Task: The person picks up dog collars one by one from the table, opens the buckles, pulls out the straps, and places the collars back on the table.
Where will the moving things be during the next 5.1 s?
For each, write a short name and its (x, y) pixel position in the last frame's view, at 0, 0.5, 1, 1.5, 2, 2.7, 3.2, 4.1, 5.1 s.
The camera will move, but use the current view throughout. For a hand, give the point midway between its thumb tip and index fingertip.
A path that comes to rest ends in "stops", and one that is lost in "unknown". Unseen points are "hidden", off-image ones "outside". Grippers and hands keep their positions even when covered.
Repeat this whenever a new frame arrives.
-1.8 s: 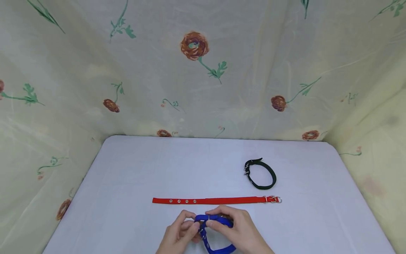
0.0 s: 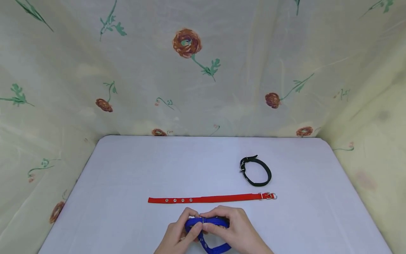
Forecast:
blue dog collar: (210, 232) (208, 232) (210, 233) (207, 229) (201, 223) (200, 223) (199, 223) (200, 224) (200, 229)
left hand: (210, 213) (207, 211) (200, 207) (204, 208) (204, 206) (210, 215) (211, 216) (212, 214) (208, 204)
right hand: (208, 214) (207, 213) (210, 210) (214, 200) (209, 204) (205, 212) (206, 208) (209, 209) (208, 205)

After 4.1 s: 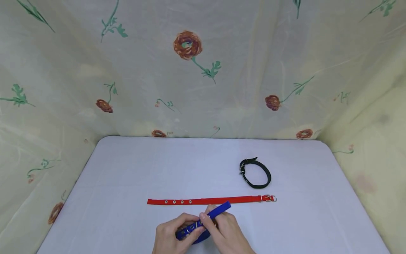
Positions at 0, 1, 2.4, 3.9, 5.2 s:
left hand: (212, 216) (207, 206) (207, 209) (205, 213) (206, 213)

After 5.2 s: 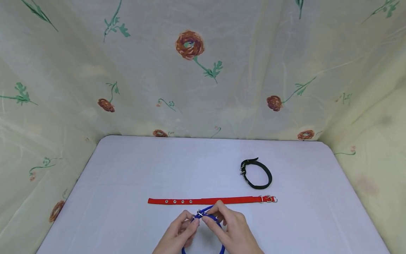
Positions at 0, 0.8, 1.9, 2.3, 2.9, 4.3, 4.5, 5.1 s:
blue dog collar: (203, 231) (203, 232) (205, 231) (205, 231) (210, 229) (217, 230) (218, 225) (221, 212)
left hand: (207, 213) (206, 212) (207, 213) (207, 214) (202, 214) (171, 197) (168, 197) (163, 195)
right hand: (211, 209) (210, 211) (211, 211) (210, 213) (216, 206) (265, 181) (272, 181) (285, 183)

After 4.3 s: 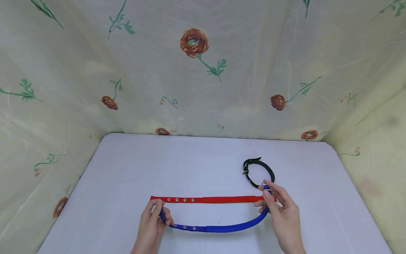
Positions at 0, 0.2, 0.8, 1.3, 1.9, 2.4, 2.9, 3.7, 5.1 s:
blue dog collar: (219, 229) (220, 224) (223, 211) (223, 207) (222, 209) (220, 209) (219, 208) stops
left hand: (173, 195) (170, 195) (166, 193) (164, 192) (169, 194) (169, 197) (168, 198) stops
right hand: (267, 180) (275, 181) (288, 183) (291, 185) (290, 187) (287, 190) (284, 192) (281, 195) (282, 200)

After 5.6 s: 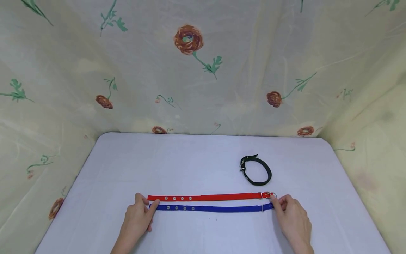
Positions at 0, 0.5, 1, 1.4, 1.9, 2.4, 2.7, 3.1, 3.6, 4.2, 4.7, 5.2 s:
black dog collar: (256, 170) (256, 170) (256, 170) (256, 170) (256, 170) (256, 171) (255, 171) (254, 172) (248, 175) (240, 186) (229, 196) (221, 208)
left hand: (165, 197) (178, 188) (198, 180) (213, 173) (227, 166) (239, 163) (243, 165) (244, 167) (238, 171) (231, 177) (223, 184) (216, 195)
right hand: (278, 196) (280, 192) (278, 183) (277, 179) (274, 171) (271, 170) (270, 170) (270, 169) (265, 171) (258, 179) (247, 188) (236, 201)

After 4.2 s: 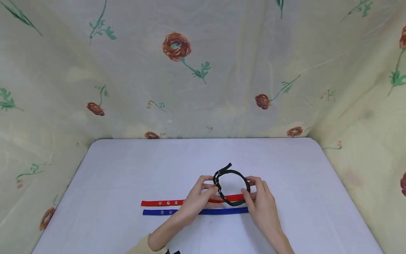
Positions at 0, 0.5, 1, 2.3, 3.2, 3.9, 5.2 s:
black dog collar: (232, 187) (222, 198) (214, 210) (213, 222) (214, 221) (212, 222) (210, 220)
left hand: (223, 178) (216, 185) (208, 197) (212, 204) (205, 201) (209, 203) (211, 204)
right hand: (249, 180) (239, 189) (229, 202) (212, 205) (213, 204) (211, 206) (209, 208)

